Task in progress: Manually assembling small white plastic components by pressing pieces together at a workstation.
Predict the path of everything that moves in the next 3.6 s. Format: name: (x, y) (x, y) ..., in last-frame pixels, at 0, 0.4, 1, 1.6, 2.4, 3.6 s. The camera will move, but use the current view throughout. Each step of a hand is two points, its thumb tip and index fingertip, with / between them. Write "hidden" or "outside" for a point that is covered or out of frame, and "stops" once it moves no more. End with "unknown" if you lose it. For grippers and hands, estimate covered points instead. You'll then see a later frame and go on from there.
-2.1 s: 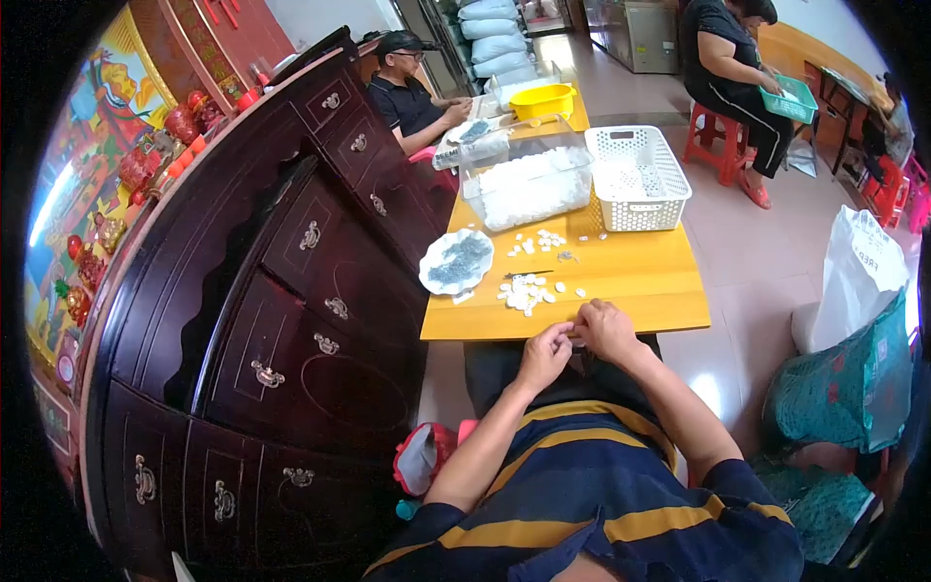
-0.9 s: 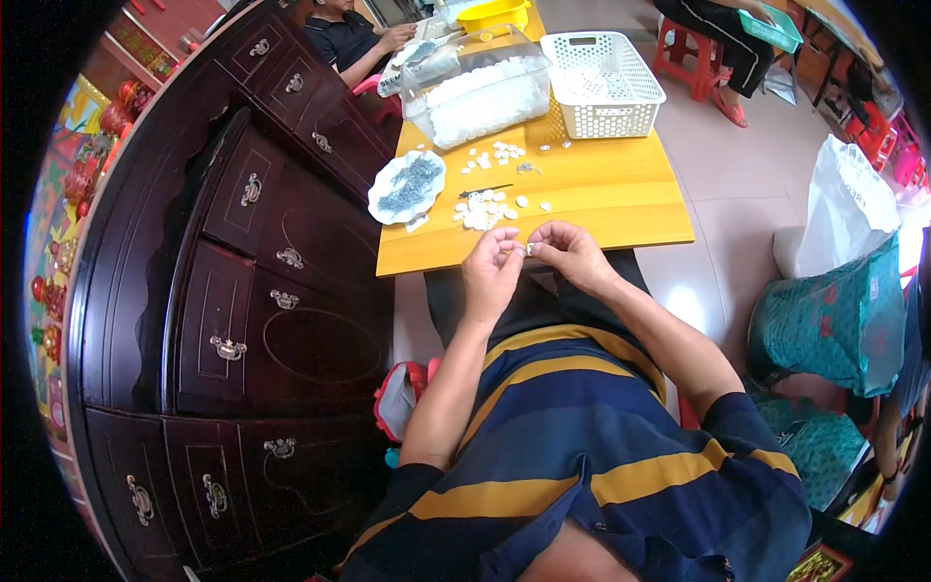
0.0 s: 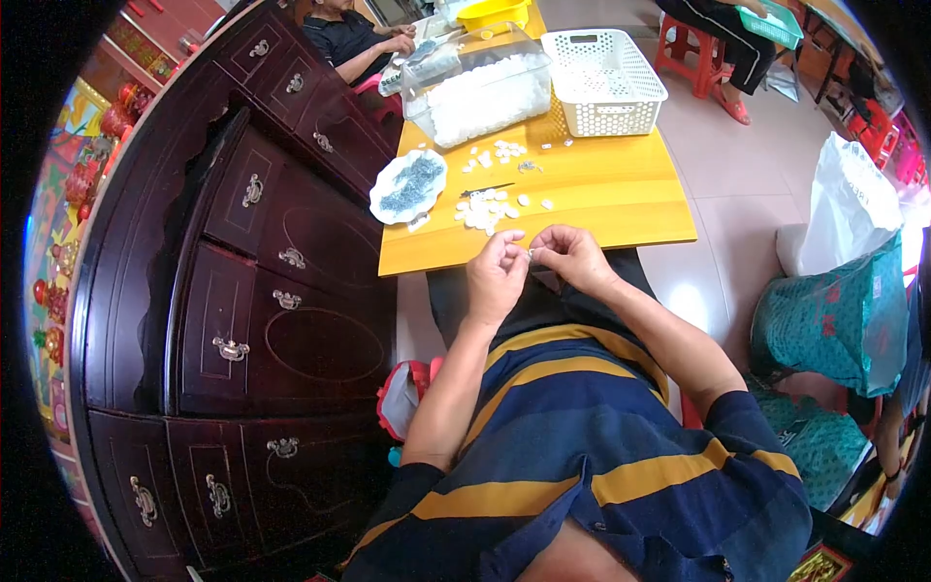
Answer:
small white plastic housing: (532, 252) (550, 226) (557, 219) (539, 233) (541, 232) (533, 243)
left hand: (526, 253)/(520, 235) (512, 243)/(507, 221) (520, 220)/(518, 214) (517, 241)/(518, 232) (509, 247)/(510, 233) (517, 248)/(515, 233)
right hand: (534, 255)/(535, 253) (551, 228)/(549, 224) (558, 220)/(556, 215) (542, 234)/(541, 232) (543, 233)/(541, 228) (538, 242)/(536, 240)

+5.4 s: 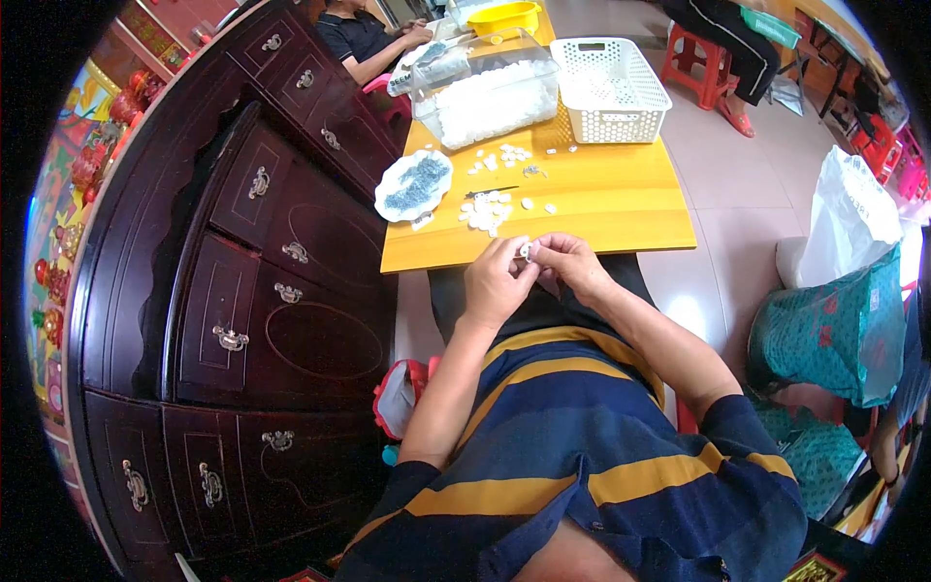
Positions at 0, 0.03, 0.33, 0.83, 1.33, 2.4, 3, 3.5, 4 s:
small white plastic housing: (528, 252) (528, 252) (531, 257) (528, 255) (528, 253) (526, 254) (527, 251) (547, 232) (597, 217)
left hand: (533, 262)/(527, 239) (533, 262)/(527, 240) (533, 264)/(528, 245) (529, 263)/(528, 242) (528, 261)/(526, 239) (526, 259)/(526, 246) (529, 256)/(527, 243) (535, 260)/(524, 232) (534, 220)/(531, 195)
right hand: (533, 251)/(528, 255) (533, 251)/(527, 255) (537, 246)/(532, 256) (533, 247)/(528, 258) (533, 245)/(527, 254) (533, 247)/(528, 257) (537, 246)/(529, 255) (557, 227)/(553, 234) (611, 206)/(612, 185)

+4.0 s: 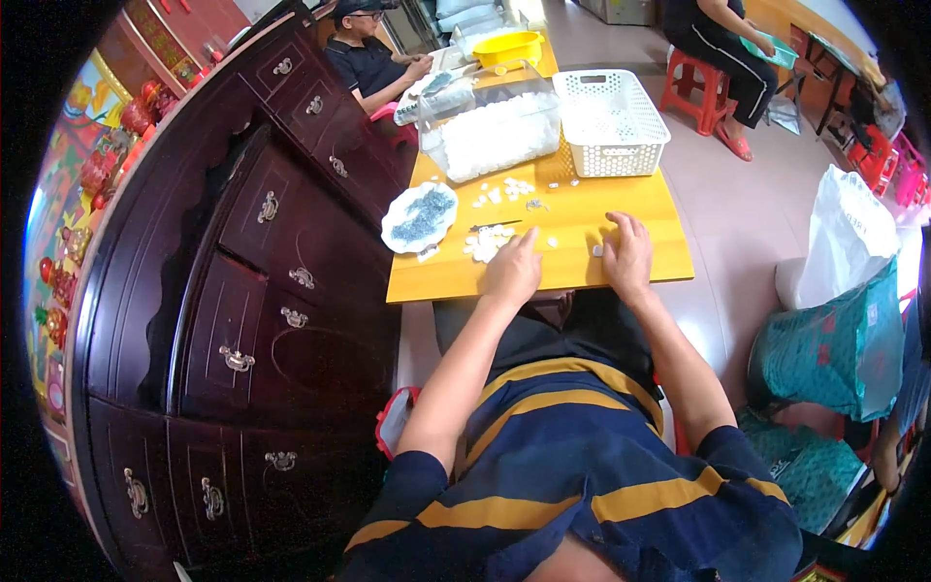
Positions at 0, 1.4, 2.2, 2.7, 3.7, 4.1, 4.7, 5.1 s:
small white plastic housing: (553, 242) hidden (550, 286) stops
left hand: (537, 253)/(534, 228) (540, 290)/(535, 288) (543, 284)/(543, 286) (544, 288)/(543, 290) (537, 287)/(542, 291) stops
right hand: (612, 239)/(612, 219) (552, 240)/(556, 235) (557, 276)/(553, 279) (555, 287)/(553, 287) (551, 285)/(548, 288) (549, 287)/(547, 289) (550, 287)/(545, 290) (544, 292)/(544, 293)

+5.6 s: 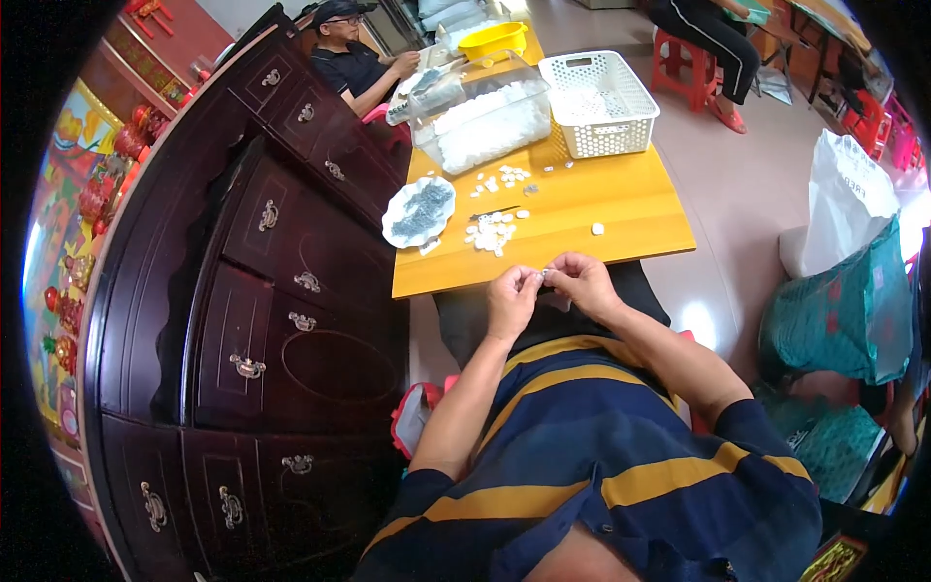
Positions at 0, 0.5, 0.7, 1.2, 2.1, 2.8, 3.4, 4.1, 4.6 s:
small white plastic cap with holes: hidden hidden hidden hidden (483, 248) (517, 258) (515, 256) (526, 261) (531, 264)
left hand: (537, 275)/(538, 278) (521, 266)/(524, 262) (488, 262)/(487, 251) (493, 265)/(486, 239) (478, 249)/(485, 248) (516, 261)/(519, 256) (517, 264)/(515, 251) (527, 267)/(523, 255) (532, 268)/(529, 256)
right hand: (549, 273)/(549, 274) (551, 265)/(550, 267) (553, 259)/(554, 262) (556, 256)/(555, 259) (553, 261)/(553, 266) stops

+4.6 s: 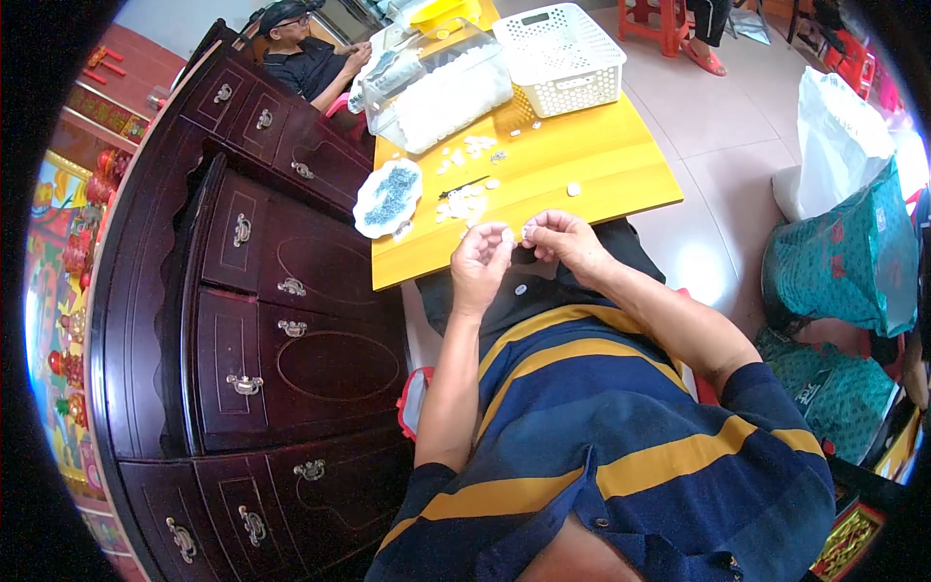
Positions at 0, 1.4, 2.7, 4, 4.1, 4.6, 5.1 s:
small white plastic housing: (527, 231) (520, 244) (520, 244) (589, 122) stops
left hand: (509, 240)/(504, 227) (528, 251)/(518, 230) (526, 246)/(521, 235) (514, 283)/(511, 284) (504, 264)/(502, 261) (496, 211)/(494, 208) (490, 240)/(486, 230)
right hand: (529, 231)/(525, 233) (528, 237)/(523, 246) (527, 238)/(521, 247) (556, 204)/(552, 195) (546, 217)/(541, 209) (543, 222)/(542, 216) (540, 224)/(539, 219)

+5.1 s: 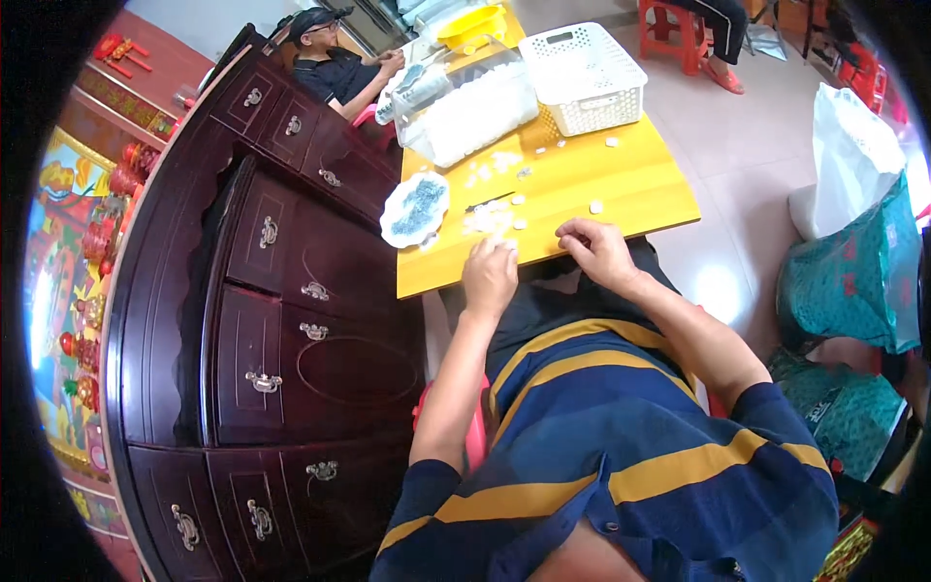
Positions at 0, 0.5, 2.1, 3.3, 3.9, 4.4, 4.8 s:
small white plastic housing: hidden hidden (573, 222) (561, 235) (556, 247) stops
left hand: (516, 252)/(513, 243) (533, 257)/(530, 253) (529, 208)/(521, 197) (533, 245)/(534, 240) (544, 246)/(548, 244) stops
right hand: (565, 239)/(564, 234) (558, 248)/(556, 241) (575, 214)/(572, 211) (567, 231)/(566, 229) (557, 247)/(558, 245) stops

